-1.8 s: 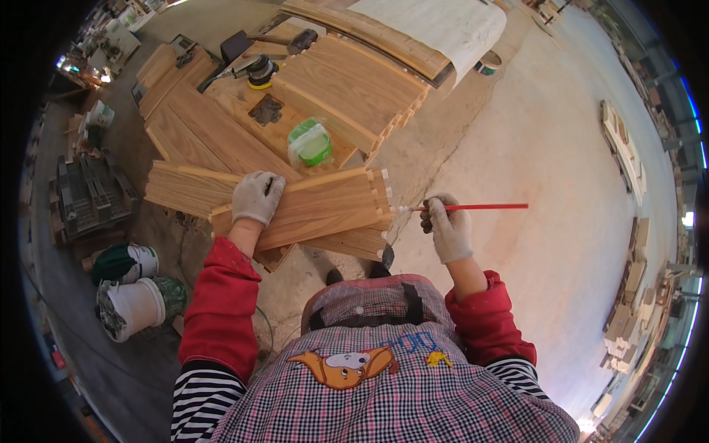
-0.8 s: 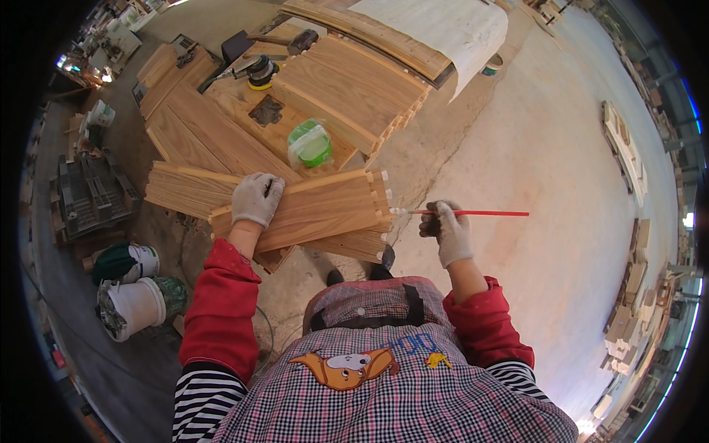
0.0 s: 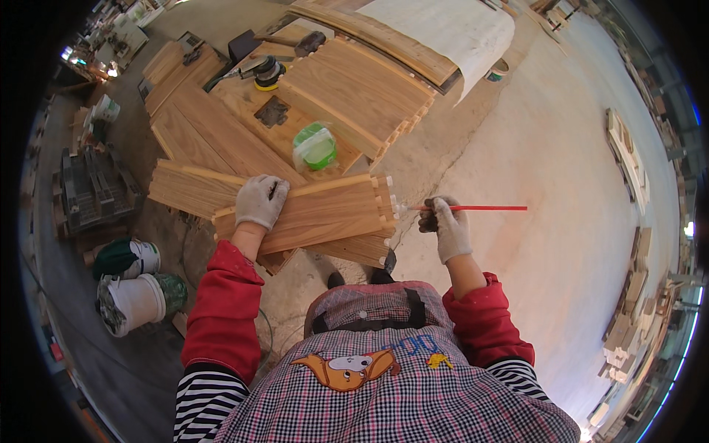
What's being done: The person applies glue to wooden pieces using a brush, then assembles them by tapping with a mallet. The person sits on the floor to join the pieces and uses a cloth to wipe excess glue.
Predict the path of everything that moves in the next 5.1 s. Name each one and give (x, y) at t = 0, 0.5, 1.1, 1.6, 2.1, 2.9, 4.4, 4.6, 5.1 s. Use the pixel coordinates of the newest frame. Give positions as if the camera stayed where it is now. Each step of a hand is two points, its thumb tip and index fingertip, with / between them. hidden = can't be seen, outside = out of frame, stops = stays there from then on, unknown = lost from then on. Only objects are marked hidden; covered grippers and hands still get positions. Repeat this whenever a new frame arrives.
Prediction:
red-handled glue brush: (462, 207) (459, 199) (455, 188) (457, 188) (469, 192) (334, 129) (376, 113) (379, 117) (443, 151)
left hand: (285, 183)/(280, 186) (285, 184)/(279, 186) (289, 190)/(284, 188) (291, 191)/(286, 191) (312, 183)/(305, 183) stops
right hand: (436, 201)/(428, 204) (437, 191)/(428, 194) (431, 180)/(423, 185) (432, 180)/(423, 182) (454, 180)/(446, 179) (321, 146)/(320, 144) (359, 113)/(353, 119) (360, 117)/(355, 122) (441, 139)/(430, 142)

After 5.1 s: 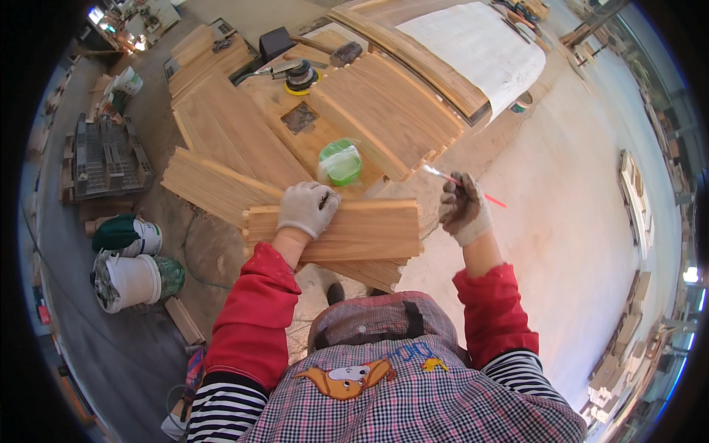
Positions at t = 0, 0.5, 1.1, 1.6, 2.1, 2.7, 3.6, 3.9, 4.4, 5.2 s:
red-handled glue brush: (466, 187) (473, 230) (473, 239) (475, 236) (475, 233) (480, 233) (481, 228) (482, 235) (483, 236) (487, 238)
right hand: (466, 175)/(455, 177) (460, 218)/(453, 218) (462, 223)/(456, 221) (461, 222)/(458, 218) (462, 218)/(457, 215) (464, 218)/(456, 217) (456, 217)/(448, 221) (453, 226)/(446, 231) (460, 227)/(452, 232) (466, 227)/(457, 228)

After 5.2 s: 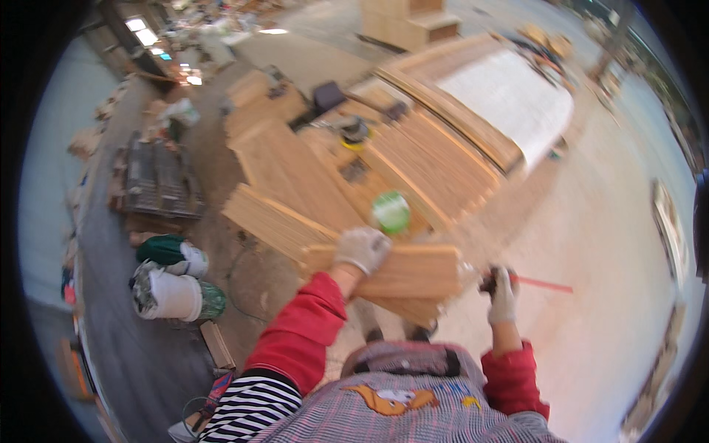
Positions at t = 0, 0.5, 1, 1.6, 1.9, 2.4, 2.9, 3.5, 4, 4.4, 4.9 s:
red-handled glue brush: (520, 279) (515, 283) (514, 283) (515, 293) (516, 286) (516, 291) (513, 290) (515, 297) (518, 298) (519, 291) (516, 281)
right hand: (500, 269)/(493, 271) (499, 273)/(491, 274) (498, 271)/(490, 273) (492, 282)/(485, 286) (492, 281)/(485, 287) (491, 281)/(484, 286) (488, 280)/(481, 283) (496, 286)/(489, 287) (496, 288)/(489, 290) (501, 282)/(493, 284) (498, 270)/(490, 272)

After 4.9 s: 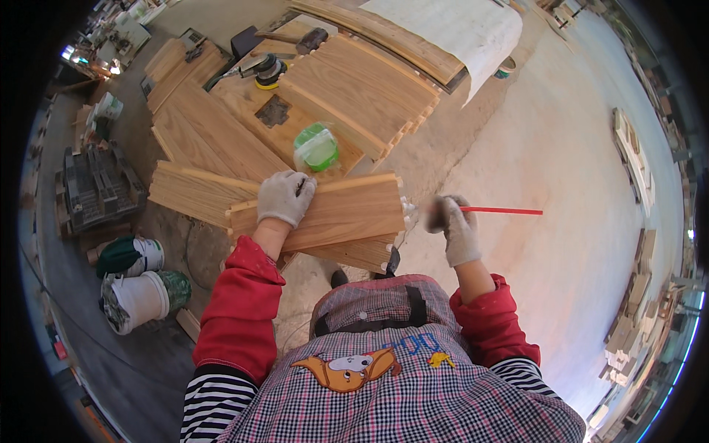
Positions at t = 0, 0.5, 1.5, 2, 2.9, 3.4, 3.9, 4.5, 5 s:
red-handled glue brush: (473, 209) (471, 190) (468, 201) (468, 198) (475, 201) (425, 223) (427, 212) (461, 208) (497, 205)
stacked dovetailed wooden boards: (318, 213) (316, 214) (316, 213) (316, 213) (318, 214) (316, 217) (327, 207) (267, 167) (313, 223)
left hand: (312, 181)/(305, 184) (313, 181)/(305, 186) (315, 180)/(306, 185) (315, 180)/(306, 185) (320, 179)/(313, 183) (328, 191)/(316, 182) (327, 197)/(319, 173) (246, 183)/(250, 169) (300, 241)/(307, 236)
right hand: (449, 198)/(441, 202) (447, 179)/(439, 182) (442, 188)/(433, 189) (440, 187)/(433, 188) (456, 184)/(447, 182) (406, 219)/(416, 200) (405, 204)/(415, 186) (446, 183)/(451, 164) (481, 177)/(476, 170)

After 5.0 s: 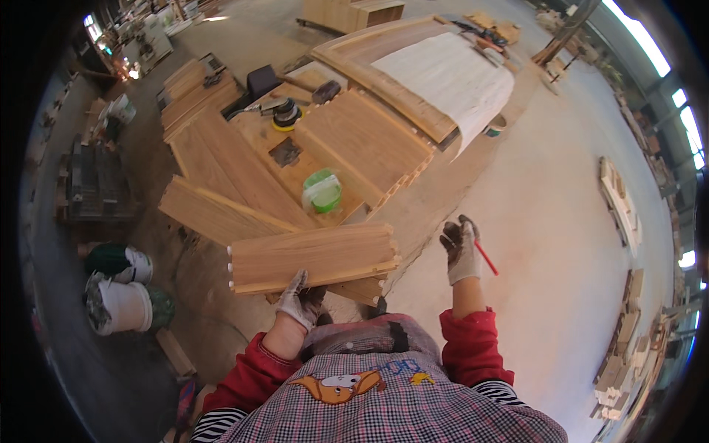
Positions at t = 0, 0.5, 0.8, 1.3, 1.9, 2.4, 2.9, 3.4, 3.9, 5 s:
red-handled glue brush: (479, 248) (454, 198) (389, 177) (329, 183) (366, 160) (374, 163) (381, 172) (380, 172) (380, 174) (444, 219)
left hand: (300, 271)/(306, 268) (323, 281)/(328, 294) (295, 237)/(288, 235) (297, 239)/(288, 242) (295, 239)/(288, 242) stops
right hand: (465, 223)/(461, 218) (438, 184)/(427, 186) (366, 182)/(361, 179) (323, 191)/(321, 187) (348, 166)/(346, 170) (363, 159)/(357, 167) (366, 173)/(359, 173) (363, 169)/(357, 174) (364, 170)/(357, 174) (423, 215)/(416, 217)

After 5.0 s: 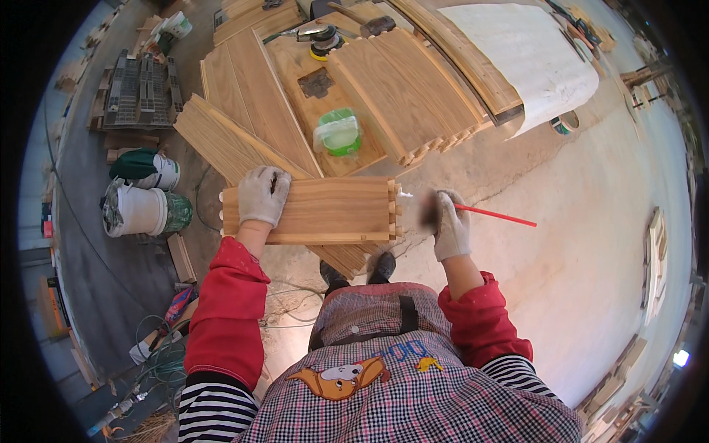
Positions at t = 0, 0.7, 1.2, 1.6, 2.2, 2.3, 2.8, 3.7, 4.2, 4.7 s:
red-handled glue brush: (468, 208) (471, 209) (469, 216) (467, 213) (472, 217) (474, 227) (466, 243) (469, 239) (468, 240) (463, 258)
right hand: (444, 194)/(435, 193) (447, 191)/(438, 188) (445, 201)/(437, 197) (447, 198)/(439, 195) (448, 202)/(441, 199) (446, 208)/(439, 205) (434, 222)/(426, 221) (439, 216)/(431, 214) (443, 218)/(435, 213) (432, 235)/(425, 233)

